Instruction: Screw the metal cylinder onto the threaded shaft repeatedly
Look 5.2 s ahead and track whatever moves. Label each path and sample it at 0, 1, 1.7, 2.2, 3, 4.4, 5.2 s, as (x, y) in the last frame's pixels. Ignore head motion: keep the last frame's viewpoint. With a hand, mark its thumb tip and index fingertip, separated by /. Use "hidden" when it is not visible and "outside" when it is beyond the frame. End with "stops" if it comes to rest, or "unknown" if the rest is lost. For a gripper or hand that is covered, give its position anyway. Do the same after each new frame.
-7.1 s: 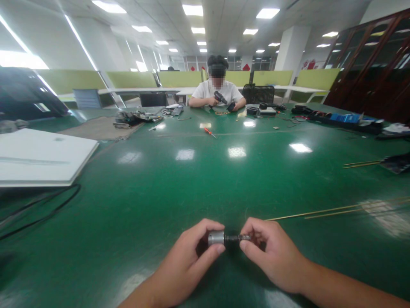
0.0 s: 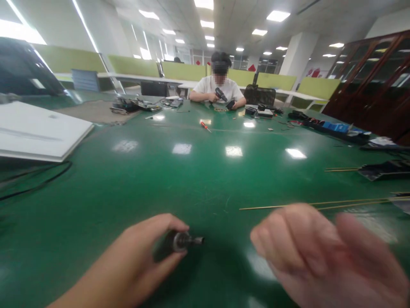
metal cylinder and threaded shaft assembly: (185, 240) (205, 242) (204, 237) (204, 235) (204, 233) stops
left hand: (175, 250)/(181, 236) (198, 253)/(201, 242) (200, 248)/(202, 236) (202, 247)/(204, 235) (200, 245)/(203, 235) (199, 241)/(201, 231) (198, 240)/(200, 230)

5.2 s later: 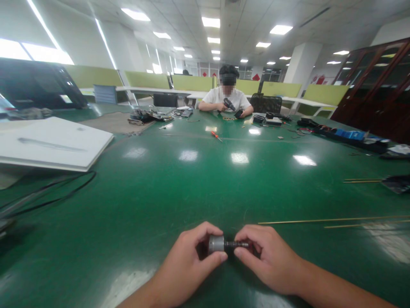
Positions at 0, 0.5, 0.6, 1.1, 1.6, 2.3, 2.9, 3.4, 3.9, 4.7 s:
metal cylinder and threaded shaft assembly: (225, 245) (225, 243) (224, 243) (224, 241) (223, 240) (223, 239) (222, 238) stops
left hand: (222, 253)/(223, 243) (222, 252)/(222, 241) (222, 251)/(221, 241) (222, 251)/(220, 240) (220, 249)/(219, 238) (221, 246)/(218, 235) (220, 245)/(217, 235) (219, 244)/(216, 233) stops
right hand: (237, 253)/(237, 254) (239, 249)/(239, 251) (239, 249)/(239, 251) (238, 248)/(239, 250) (238, 247)/(239, 248) (239, 245)/(241, 248) stops

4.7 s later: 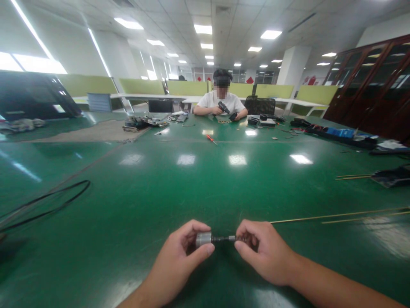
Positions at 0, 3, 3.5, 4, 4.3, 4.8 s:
metal cylinder and threaded shaft assembly: (217, 239) hidden hidden (164, 259) (227, 243) (229, 251)
right hand: (237, 245)/(239, 249) (228, 293)/(215, 275) (231, 288)/(216, 277) (234, 277)/(220, 252) (244, 246)/(231, 230) (243, 258)/(232, 238)

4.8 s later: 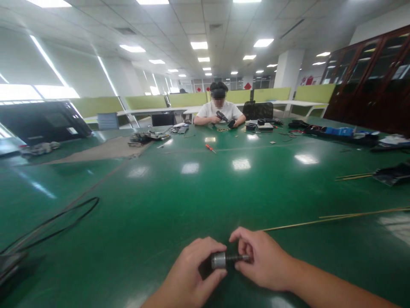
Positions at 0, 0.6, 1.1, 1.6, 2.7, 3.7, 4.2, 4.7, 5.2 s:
metal cylinder and threaded shaft assembly: (227, 259) (227, 251) (228, 251) (228, 248) stops
left hand: (221, 269)/(228, 253) (221, 261)/(224, 245) (222, 261)/(224, 245) (222, 258)/(225, 241) (222, 257)/(225, 241) (221, 256)/(223, 240) stops
right hand: (242, 266)/(230, 246) (236, 264)/(227, 245) (234, 264)/(228, 252) (234, 257)/(232, 254) (235, 254)/(235, 256) (235, 253)/(236, 255) stops

